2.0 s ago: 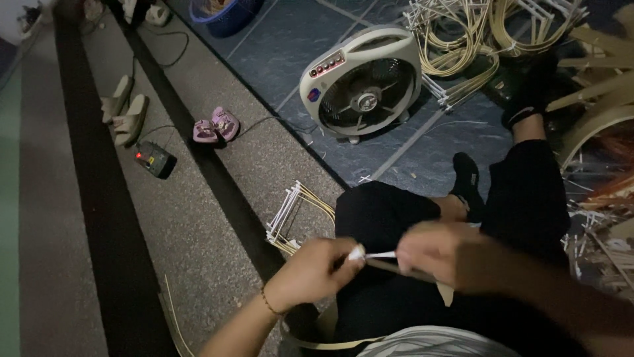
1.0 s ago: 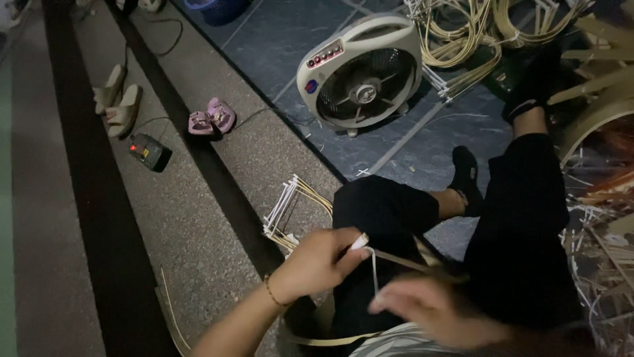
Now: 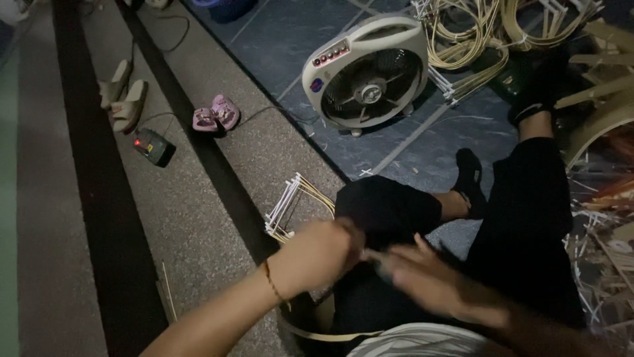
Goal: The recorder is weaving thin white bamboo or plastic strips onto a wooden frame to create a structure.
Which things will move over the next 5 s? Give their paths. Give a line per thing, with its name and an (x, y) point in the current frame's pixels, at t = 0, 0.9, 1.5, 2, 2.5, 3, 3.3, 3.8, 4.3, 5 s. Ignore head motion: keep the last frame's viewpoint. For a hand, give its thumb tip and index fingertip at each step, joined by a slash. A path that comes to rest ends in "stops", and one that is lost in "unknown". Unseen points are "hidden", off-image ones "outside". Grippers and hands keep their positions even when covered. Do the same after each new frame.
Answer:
bent bamboo frame with crossbar: (381, 258) (411, 278) (414, 260) (414, 289) (404, 264) (399, 261) (408, 289) (410, 297) (404, 257) (412, 288)
thin white wrapping strip: (376, 258) (391, 240) (377, 276) (412, 271) (384, 282) (387, 279) (387, 252) (387, 279) (390, 283) (395, 282)
left hand: (362, 257)/(354, 250) (375, 271)/(370, 260) (371, 269)/(374, 250) (384, 277)/(390, 259) (373, 262)/(375, 256) (367, 257)/(363, 252) (376, 286)/(376, 277) (384, 299)/(382, 281) (368, 266)/(368, 259) (381, 284)/(375, 275)
right hand: (394, 284)/(374, 270) (413, 235)/(406, 240) (379, 288)/(373, 307) (395, 256)/(387, 269) (399, 306)/(391, 313) (410, 296)/(400, 306) (400, 254)/(391, 257) (400, 269)/(395, 271) (405, 307)/(401, 316) (400, 279)/(386, 287)

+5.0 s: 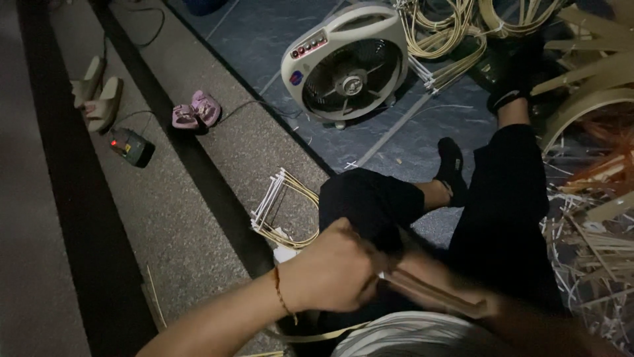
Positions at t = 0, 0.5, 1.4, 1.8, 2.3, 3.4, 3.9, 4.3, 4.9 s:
bent bamboo frame with crossbar: (401, 283) (398, 284) (397, 281) (397, 287) (397, 292) (397, 289) (390, 279) (378, 272) (387, 264)
thin white wrapping strip: (384, 276) (386, 252) (391, 242) (391, 253) (385, 281) (389, 268) (395, 244) (385, 274) (396, 279)
left hand: (370, 279)/(364, 270) (373, 288)/(367, 278) (370, 280)/(365, 274) (373, 282)/(381, 268) (383, 301)/(373, 290) (378, 295)/(374, 283) (375, 285)/(372, 276) (380, 285)/(379, 277) (369, 277)/(370, 268)
right hand: (389, 272)/(376, 281) (399, 263)/(393, 265) (412, 254)/(402, 251) (400, 254)/(399, 266) (400, 276)/(395, 282) (402, 279)/(388, 269) (402, 261)/(402, 266) (399, 282)/(396, 287) (405, 283)/(417, 290)

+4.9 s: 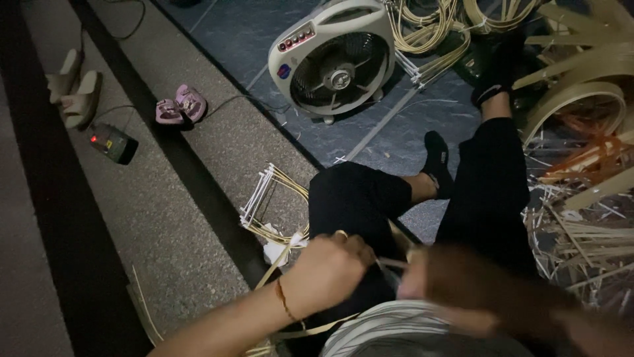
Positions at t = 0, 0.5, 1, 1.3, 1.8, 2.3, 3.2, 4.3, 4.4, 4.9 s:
bent bamboo frame with crossbar: (380, 261) (382, 263) (380, 275) (380, 264) (383, 265) (376, 271) (346, 266) (341, 258) (344, 257) (334, 266)
thin white wrapping strip: (388, 276) (379, 287) (381, 293) (383, 284) (382, 287) (385, 282) (391, 251) (386, 287) (390, 279) (398, 272)
left hand: (362, 274)/(363, 265) (365, 273)/(363, 267) (373, 280)/(367, 273) (365, 273)/(362, 266) (368, 274)/(366, 267) (377, 280)/(376, 271) (378, 286)/(380, 273) (376, 277)/(377, 271) (378, 291)/(380, 283) (379, 305)/(378, 293)
right hand: (398, 279)/(409, 286) (404, 290)/(394, 290) (409, 264)/(407, 267) (408, 308)/(392, 299) (401, 317)/(399, 319) (392, 297)/(385, 303) (409, 263)/(401, 262) (395, 308)/(394, 315) (399, 293)/(395, 299) (405, 275)/(414, 285)

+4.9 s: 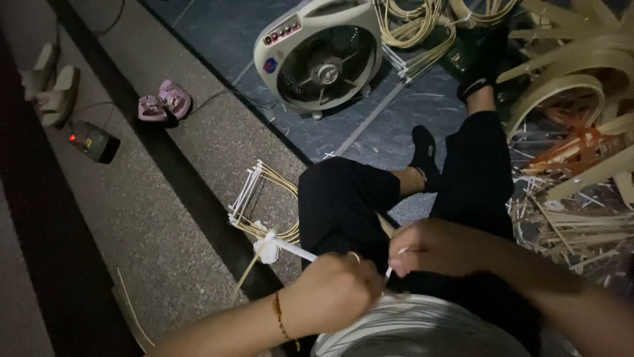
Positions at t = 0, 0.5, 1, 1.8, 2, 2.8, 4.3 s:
bent bamboo frame with crossbar: (327, 264) (319, 249) (319, 247) (317, 254) (315, 243) (215, 288) (300, 206)
thin white wrapping strip: (391, 268) (393, 259) (384, 275) (391, 262) (382, 270) (186, 129) (343, 209)
left hand: (373, 302)/(371, 290) (373, 280)/(364, 273) (371, 273)/(364, 267) (376, 290)/(369, 281) (369, 265)/(365, 260) (226, 148)/(234, 136) (369, 215)/(362, 207)
right hand: (398, 271)/(407, 281) (424, 257)/(409, 268) (404, 290)/(402, 293) (399, 269)/(407, 277) (394, 286)/(394, 293) (410, 246)/(405, 243) (368, 252)/(363, 220)

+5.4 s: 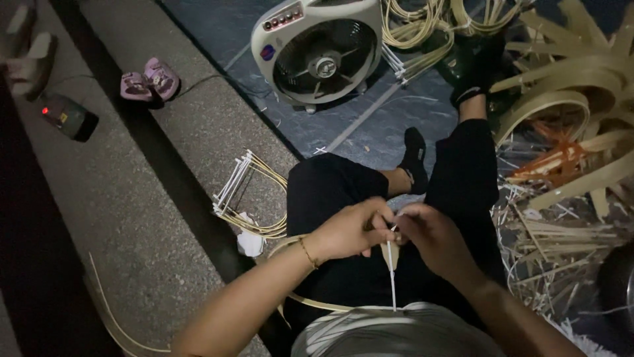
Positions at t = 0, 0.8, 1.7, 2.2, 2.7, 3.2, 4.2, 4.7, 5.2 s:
bent bamboo frame with crossbar: (307, 300) (316, 239) (315, 246) (316, 235) (366, 276) (322, 267) (304, 272) (309, 279) (314, 287)
thin white wrapping strip: (393, 229) (399, 241) (398, 246) (394, 242) (344, 248) (298, 230) (280, 238) (284, 251) (290, 265)
left hand: (393, 239)/(391, 234) (395, 256)/(393, 251) (399, 273)/(396, 266) (386, 242)/(393, 230) (348, 242)/(359, 238) (303, 226)/(310, 221) (284, 234)/(290, 234) unknown
right hand: (399, 221)/(396, 226) (403, 227)/(414, 240) (395, 236)/(388, 248) (398, 239)/(388, 235) (489, 290)/(486, 280) (526, 335)/(521, 342) (498, 300)/(496, 304) (493, 286)/(491, 291) (492, 263)/(492, 278)

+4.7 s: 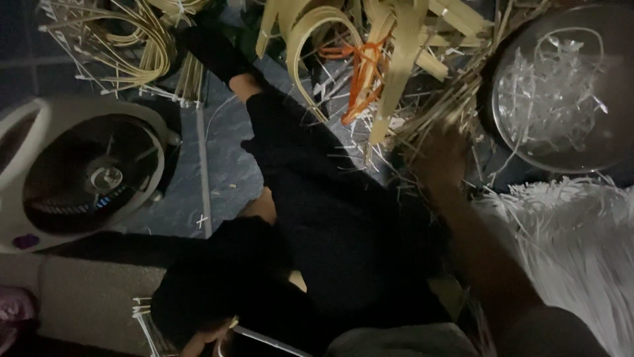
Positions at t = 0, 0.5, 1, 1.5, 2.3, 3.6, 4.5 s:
bent bamboo frame with crossbar: (270, 345) (274, 352) (266, 350) outside outside outside outside
thin white wrapping strip: (226, 354) outside (237, 346) (228, 351) (233, 326) hidden hidden
thin white tying strip: hidden hidden (298, 198) (255, 290) (237, 319) (271, 315) (260, 342)
right hand: (396, 187)/(400, 189) (374, 177)/(386, 186) (322, 202)/(322, 204) (256, 289)/(257, 286) (244, 315)/(235, 310) (253, 302)/(289, 314) (246, 341)/(258, 337)

